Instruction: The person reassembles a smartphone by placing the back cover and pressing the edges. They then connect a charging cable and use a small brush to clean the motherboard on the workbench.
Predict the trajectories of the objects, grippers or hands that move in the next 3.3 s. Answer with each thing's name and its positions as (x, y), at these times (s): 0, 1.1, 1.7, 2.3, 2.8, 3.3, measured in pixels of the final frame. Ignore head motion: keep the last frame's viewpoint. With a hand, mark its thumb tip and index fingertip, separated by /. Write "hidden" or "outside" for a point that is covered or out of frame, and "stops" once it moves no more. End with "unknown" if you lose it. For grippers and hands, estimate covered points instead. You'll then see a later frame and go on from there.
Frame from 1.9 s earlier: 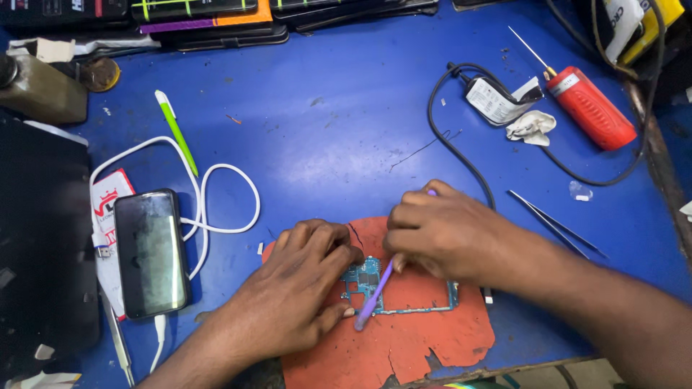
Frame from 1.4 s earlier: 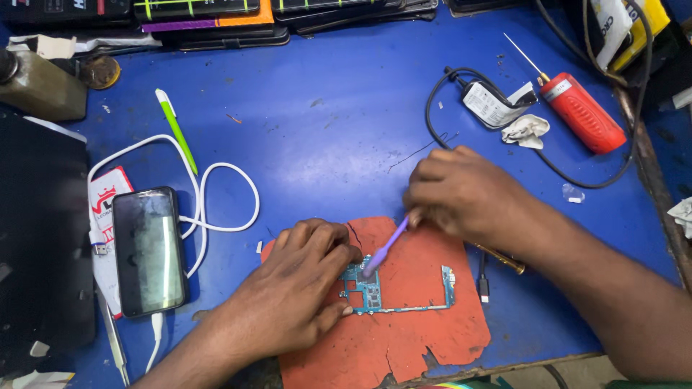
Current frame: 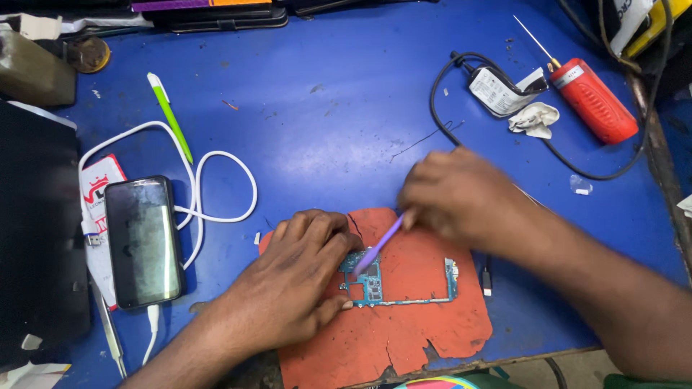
small purple brush: (389, 233) (386, 268) (391, 261) (392, 239) (394, 224) (381, 246)
right hand: (415, 224)/(409, 215) (431, 241)/(412, 238) (425, 243)/(409, 239) (416, 225)/(408, 220) (418, 222)/(412, 222) (411, 230)/(407, 223)

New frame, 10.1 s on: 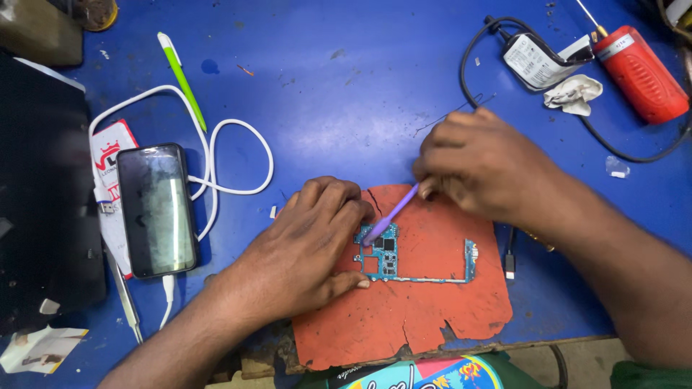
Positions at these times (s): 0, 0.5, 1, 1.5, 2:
small purple brush: (401, 205) (417, 196) (411, 227) (412, 237) (416, 210)
right hand: (432, 188)/(422, 174) (441, 185)/(433, 173) (436, 209)/(426, 200) (442, 212)/(431, 203) (431, 198)/(428, 186)

